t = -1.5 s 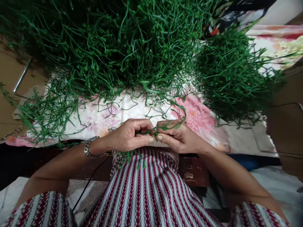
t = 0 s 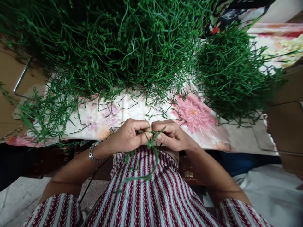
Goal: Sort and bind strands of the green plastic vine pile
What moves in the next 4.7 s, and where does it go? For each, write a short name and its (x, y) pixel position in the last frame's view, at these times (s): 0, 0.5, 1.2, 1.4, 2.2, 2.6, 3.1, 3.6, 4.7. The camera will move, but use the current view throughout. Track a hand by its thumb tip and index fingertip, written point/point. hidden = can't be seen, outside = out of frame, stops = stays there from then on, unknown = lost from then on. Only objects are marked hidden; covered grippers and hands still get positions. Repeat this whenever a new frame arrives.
branched green plastic vine stem: (151, 148) (155, 145) (155, 149) (157, 149) (153, 149) (155, 161) (147, 162) (157, 135) (146, 148)
small tuft of green plastic strands: hidden hidden hidden hidden (170, 138) (169, 154) (178, 152) (177, 137) (172, 145)
left hand: (150, 135)/(143, 141) (142, 132)/(141, 139) (141, 134)/(139, 142) (143, 135)/(138, 142) (146, 132)/(141, 140) (149, 138)/(143, 147) (160, 142)/(157, 150) (165, 123)/(166, 123) (164, 120)/(163, 125)
right hand: (155, 137)/(158, 142) (165, 125)/(156, 123) (154, 134)/(152, 133) (152, 138)/(153, 135) (156, 127)/(157, 134) (156, 140)/(160, 144) (168, 135)/(164, 142) (170, 118)/(168, 127) (161, 134)/(160, 137)

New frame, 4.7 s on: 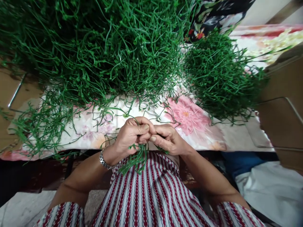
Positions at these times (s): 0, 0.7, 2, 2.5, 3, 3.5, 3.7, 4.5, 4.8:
branched green plastic vine stem: (136, 154) (130, 130) (127, 130) (126, 126) (124, 129) (121, 137) (120, 141) (115, 145) (119, 136)
left hand: (152, 125)/(152, 130) (140, 105)/(147, 108) (141, 124)/(140, 130) (139, 123)/(138, 125) (139, 124)/(138, 125) (143, 123)/(140, 126) (143, 127)/(140, 129) (135, 123)/(131, 126) (132, 112)/(132, 114)
right hand: (151, 139)/(151, 142) (266, 44)/(260, 45) (142, 127)/(145, 125) (142, 126)/(144, 130) (141, 128)/(148, 135) (140, 137)/(139, 139) (140, 143)/(142, 145) (150, 151)/(159, 156) (153, 125)/(151, 131)

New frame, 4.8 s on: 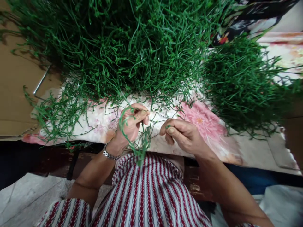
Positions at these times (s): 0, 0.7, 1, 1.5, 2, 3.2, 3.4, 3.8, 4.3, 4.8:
branched green plastic vine stem: (133, 134) (143, 129) (155, 137) (146, 117) (148, 122) (142, 122) (142, 123) (142, 123) (135, 119) (133, 137)
handful of green plastic strands: hidden hidden hidden hidden hidden (159, 145) (158, 143) (161, 140) stops
left hand: (148, 111)/(147, 113) (154, 123)/(152, 117) (154, 125)/(152, 123) (146, 121)/(146, 124) (148, 126)/(148, 130) (152, 128)/(147, 132) (150, 125)/(147, 131) (152, 128)/(148, 133) (150, 125)/(147, 130) (143, 115)/(138, 121)
right hand: (167, 127)/(163, 133) (156, 124)/(153, 124) (156, 125)/(155, 122) (157, 121)/(152, 118) (153, 129)/(151, 130) (154, 129)/(156, 135) (152, 130)/(152, 130) (152, 134)/(153, 138) (152, 131)/(150, 133) (153, 132)/(152, 134)

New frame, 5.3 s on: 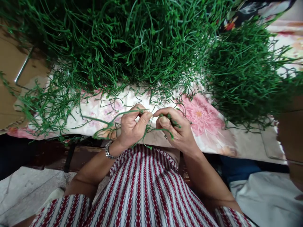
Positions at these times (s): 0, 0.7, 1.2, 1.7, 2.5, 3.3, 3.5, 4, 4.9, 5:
branched green plastic vine stem: (125, 117) (136, 119) (119, 115) (129, 129) (113, 98) (19, 91) outside hidden hidden hidden
handful of green plastic strands: (169, 125) (163, 131) (167, 147) (157, 128) (157, 163) hidden hidden hidden hidden hidden
few loose green plastic strands: hidden hidden hidden hidden (137, 128) (137, 128) (118, 132) (122, 138) (174, 119) (226, 98)
left hand: (150, 113)/(147, 119) (147, 107)/(144, 115) (135, 96)/(130, 109) (150, 114)/(148, 118) (134, 95)/(128, 105) (23, 87)/(34, 95) (36, 85)/(40, 87) unknown
right hand: (160, 121)/(156, 121) (152, 128)/(152, 128) (156, 138)/(157, 142) (148, 128)/(149, 125) (148, 151)/(144, 156) unknown

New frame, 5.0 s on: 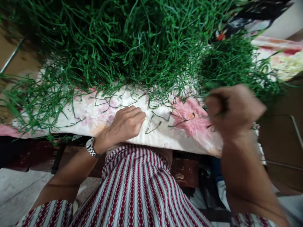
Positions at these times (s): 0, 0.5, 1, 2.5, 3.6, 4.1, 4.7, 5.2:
tangled green plastic vine sprig: hidden hidden hidden (151, 121) (147, 118) (151, 120) (131, 111) (134, 111)
small cluster of thin green strands: hidden hidden hidden hidden hidden (195, 120) (195, 120) (187, 124)
left hand: (142, 118)/(142, 120) (152, 125)/(155, 125) (164, 130)/(168, 131) (147, 117)/(148, 114) (151, 112)/(151, 112) (153, 114)/(153, 114) (144, 103)/(142, 101) (142, 104)/(141, 103)
right hand: (210, 95)/(209, 91) (175, 123)/(172, 108) (170, 127)/(164, 117) (164, 125)/(157, 121) (172, 123)/(168, 116) (163, 118)/(161, 118) (156, 117)/(157, 117) (185, 130)/(183, 121)

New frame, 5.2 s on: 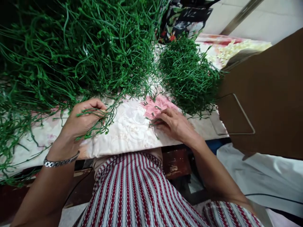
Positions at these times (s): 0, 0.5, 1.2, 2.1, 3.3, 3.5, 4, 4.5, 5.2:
tangled green plastic vine sprig: (100, 122) (107, 126) (132, 141) (152, 123) (153, 114) (160, 109) (159, 118) (153, 118) (133, 127)
small cluster of thin green strands: (157, 121) (238, 63) hidden hidden hidden hidden hidden hidden hidden
left hand: (108, 113)/(107, 112) (113, 116)/(112, 117) (129, 138)/(131, 141) (126, 115)/(132, 115) (131, 107)/(131, 109) (129, 109)/(130, 112) (139, 107)/(145, 102) (137, 116)/(141, 117) (125, 120)/(121, 125)
right hand: (159, 126)/(156, 118) (222, 65)/(218, 64) (138, 113)/(140, 117) (147, 104)/(148, 105) (156, 113)/(157, 116) (160, 105)/(164, 113) (157, 114)/(157, 120) (153, 113)/(148, 114) (157, 102)/(152, 101)

